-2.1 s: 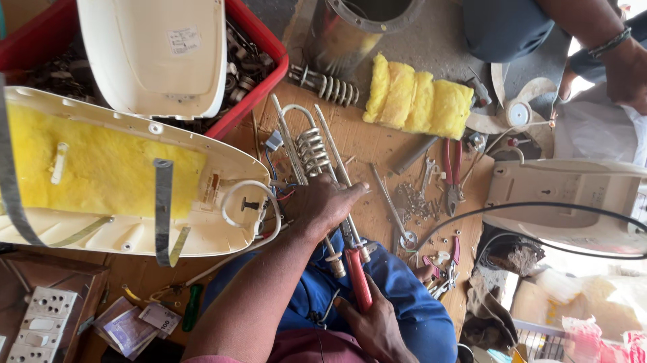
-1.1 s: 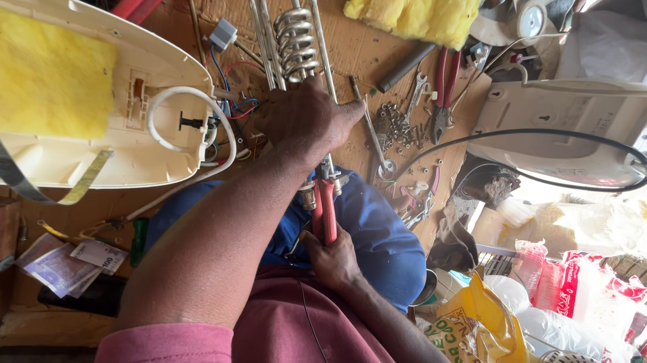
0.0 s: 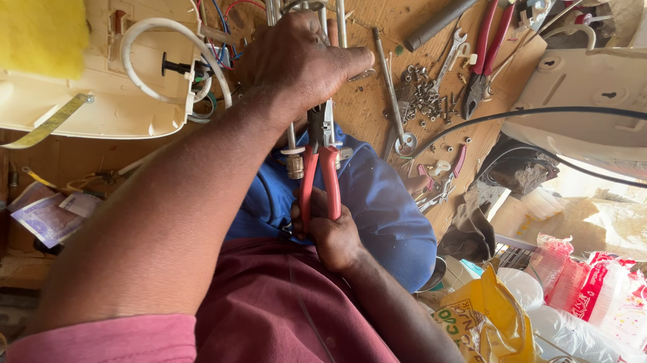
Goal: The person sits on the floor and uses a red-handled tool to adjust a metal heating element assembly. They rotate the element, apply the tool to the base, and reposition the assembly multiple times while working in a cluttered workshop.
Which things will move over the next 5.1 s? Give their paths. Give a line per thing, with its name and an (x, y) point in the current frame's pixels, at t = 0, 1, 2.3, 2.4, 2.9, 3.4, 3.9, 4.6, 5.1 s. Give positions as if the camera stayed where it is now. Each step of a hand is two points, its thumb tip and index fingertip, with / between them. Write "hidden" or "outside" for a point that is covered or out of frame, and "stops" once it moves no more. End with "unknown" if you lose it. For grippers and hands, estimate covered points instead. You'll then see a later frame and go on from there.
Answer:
metal heating element assembly: (306, 45) (319, 18) (319, 20) (317, 21) (318, 25) (308, 22) (310, 36) (350, 72) (359, 97)
red-handled pliers: (320, 166) (342, 156) (334, 159) (334, 159) (329, 160) (345, 172) hidden hidden hidden
left hand: (364, 58)/(324, 53) (385, 65)/(335, 54) (382, 61)/(329, 37) (383, 61)/(330, 37) (383, 60)/(328, 25) (373, 57)/(294, 11) (353, 101)/(291, 33) (316, 159)/(320, 67) (321, 109)/(265, 65)
right hand: (311, 228)/(295, 195) (330, 188)/(338, 162) (324, 198)/(327, 179) (324, 200)/(324, 184) (314, 213)/(311, 198) (339, 167)/(334, 158) (406, 175)/(407, 167) (361, 88)/(387, 48) (378, 118)/(405, 93)

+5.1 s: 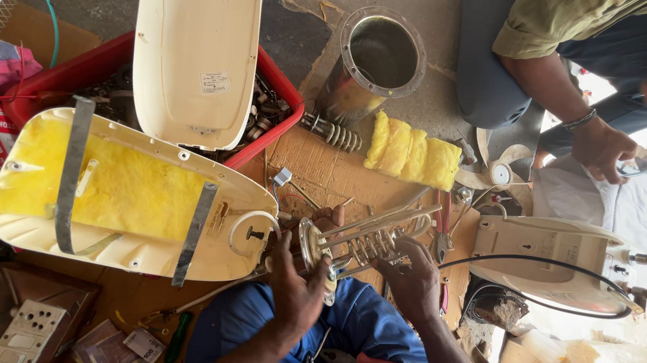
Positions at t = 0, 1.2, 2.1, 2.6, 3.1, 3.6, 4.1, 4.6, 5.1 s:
metal heating element assembly: (359, 248) (371, 237) (343, 226) (335, 234) (331, 237) (320, 252) (314, 261) (315, 251) (329, 240)
left hand: (331, 258)/(291, 226) (342, 226)/(329, 224) (308, 210)/(287, 184) (303, 219)/(284, 198) (313, 214)/(284, 193) (402, 217)/(371, 227) (387, 220)/(359, 233) (401, 246)/(368, 224) (430, 221)/(389, 207)
right hand: (375, 264)/(392, 244) (387, 240)/(403, 219) (359, 221)/(362, 202) (340, 251)/(360, 216) (339, 243)/(345, 232) (302, 294)/(312, 267) (279, 333)/(307, 315) (321, 279)/(330, 269) (360, 264)/(359, 248)

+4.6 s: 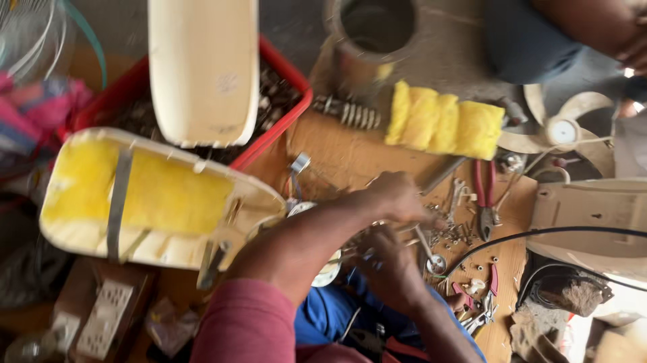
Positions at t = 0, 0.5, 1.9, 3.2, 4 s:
metal heating element assembly: (349, 234) (363, 223) (318, 235) (332, 239) (336, 246)
left hand: (441, 225)/(407, 204) (473, 195)/(428, 184) (356, 175)/(341, 186) (384, 175)/(365, 187) (392, 179)/(376, 194)
right hand: (355, 262)/(364, 251) (394, 245)/(394, 229) (303, 257)/(322, 225) (332, 260)/(342, 226) (344, 270)/(351, 249)

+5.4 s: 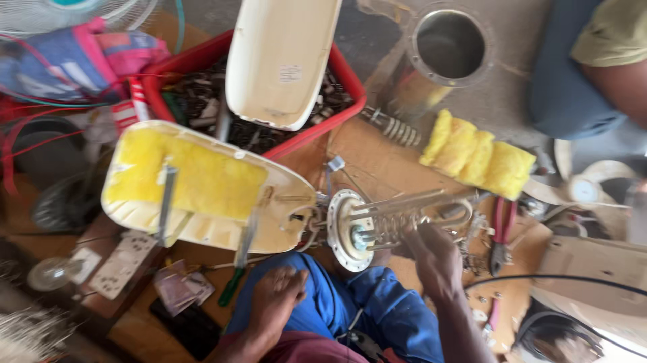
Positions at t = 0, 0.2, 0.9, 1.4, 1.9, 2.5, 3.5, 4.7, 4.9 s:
metal heating element assembly: (384, 226) (394, 250) (419, 281) (420, 275) (411, 262) (411, 245) (414, 235) (385, 218) (388, 217)
cream heater casing with yellow insulation: (204, 189) (204, 189) (204, 189) (204, 189) (204, 189) (204, 189) (177, 169) (169, 151) (157, 148)
left hand: (307, 271)/(307, 279) (341, 250)/(348, 251) (379, 259)/(379, 262) (388, 253)/(385, 266) (377, 233)/(367, 254) (346, 305)/(336, 306) (182, 212)/(179, 209) (148, 187)/(172, 198) (220, 228)/(221, 230)
right hand: (409, 227)/(408, 243) (431, 268)/(425, 274) (493, 302)/(457, 302) (503, 310)/(484, 314) (474, 322)/(482, 309) (404, 262)/(406, 247) (408, 252)/(405, 245) (373, 230)/(388, 223) (376, 228)/(383, 225)

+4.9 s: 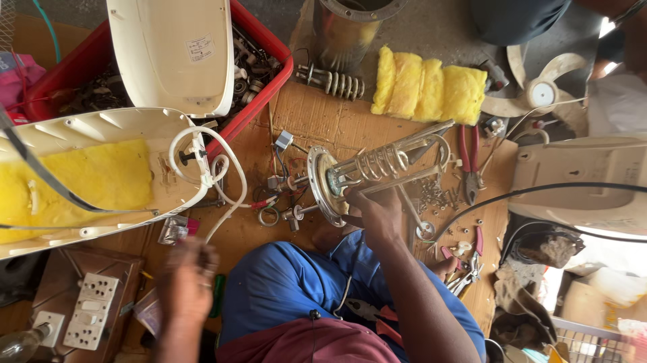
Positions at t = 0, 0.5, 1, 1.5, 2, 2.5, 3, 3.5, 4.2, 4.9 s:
metal heating element assembly: (359, 175) (362, 172) (369, 191) (367, 195) (355, 185) (349, 178) (360, 171) (347, 162) (340, 152) (333, 166)
left hand: (192, 238)/(195, 239) (331, 204)/(323, 188) (340, 210)/(339, 215) (337, 220)/(340, 218) (353, 186)/(347, 203) (306, 204)/(310, 217) (338, 221)/(347, 219) (337, 208)/(338, 212) (335, 201)/(335, 204) (326, 226)/(322, 217)
right hand: (349, 191)/(357, 185) (354, 180)/(362, 182) (367, 205)/(367, 190) (381, 216)/(395, 179) (362, 224)/(365, 195) (379, 188)/(378, 171) (394, 189)/(390, 170) (396, 183)/(383, 181) (357, 204)/(351, 198) (339, 227)/(339, 215)

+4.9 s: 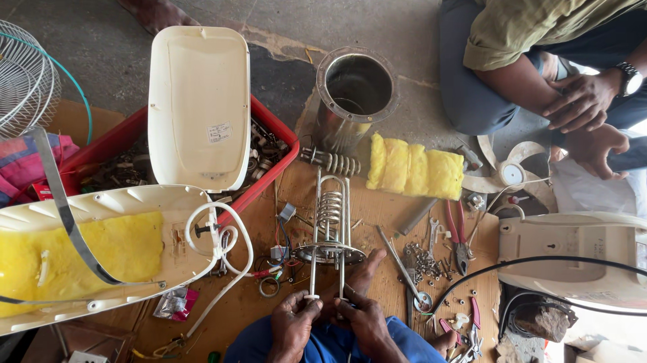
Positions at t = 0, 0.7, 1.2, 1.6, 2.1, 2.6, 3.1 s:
metal heating element assembly: (330, 234) (322, 228) (331, 228) (338, 225) (342, 225) (336, 224) (336, 224)
left hand: (322, 296)/(318, 285) (318, 294)/(312, 280) (332, 302)/(325, 285) (345, 300)/(340, 280) (347, 304)/(342, 282) (305, 285)/(309, 278) (342, 304)/(351, 300)
right hand: (335, 297)/(334, 283) (338, 287)/(337, 273) (351, 310)/(366, 281) (366, 298)/(370, 277) (370, 301)/(381, 275) (412, 294)/(417, 285) (425, 325)/(420, 299)

